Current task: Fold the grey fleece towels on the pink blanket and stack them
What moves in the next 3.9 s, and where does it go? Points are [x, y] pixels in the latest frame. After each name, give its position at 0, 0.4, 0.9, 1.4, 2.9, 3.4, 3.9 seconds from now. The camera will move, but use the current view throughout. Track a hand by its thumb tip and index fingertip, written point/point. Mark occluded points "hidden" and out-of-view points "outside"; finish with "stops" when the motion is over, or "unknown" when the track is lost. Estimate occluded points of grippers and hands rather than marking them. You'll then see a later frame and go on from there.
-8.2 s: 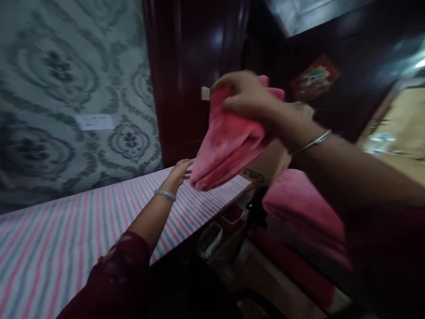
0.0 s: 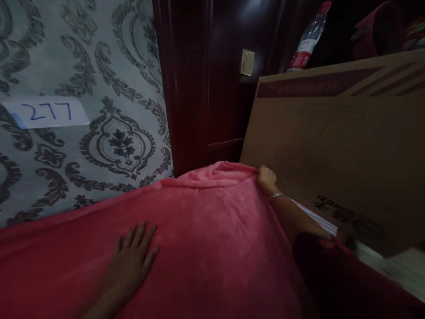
pink fleece blanket: [166, 248] [158, 260] [158, 260] outside hidden hidden hidden
pink fleece blanket: hidden hidden hidden hidden hidden [282, 173] [133, 318]
left hand: [155, 249]/[154, 227] [155, 247]/[152, 227] [151, 250]/[154, 235] outside unknown
right hand: [258, 174]/[258, 172] [239, 190]/[240, 183] [285, 228]/[288, 220] [332, 245]/[322, 232] unknown

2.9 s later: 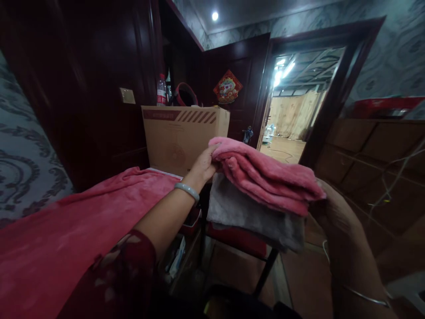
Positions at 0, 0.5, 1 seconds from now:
pink fleece blanket: [266, 175] [120, 164] [44, 301]
left hand: [222, 143]/[223, 144] outside/[10, 164] outside
right hand: [309, 181]/[304, 180] [175, 182]/[171, 175] [108, 272]/[116, 275]

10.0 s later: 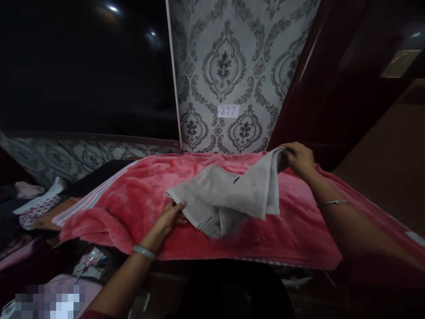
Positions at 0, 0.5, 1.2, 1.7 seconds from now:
grey fleece towel: [226, 193] [236, 205] [234, 198] [238, 204]
left hand: [187, 201]/[182, 198] [199, 222]/[201, 207] unknown
right hand: [284, 153]/[277, 150] [293, 209]/[286, 203] [295, 206]/[289, 207] [348, 203]/[345, 209]

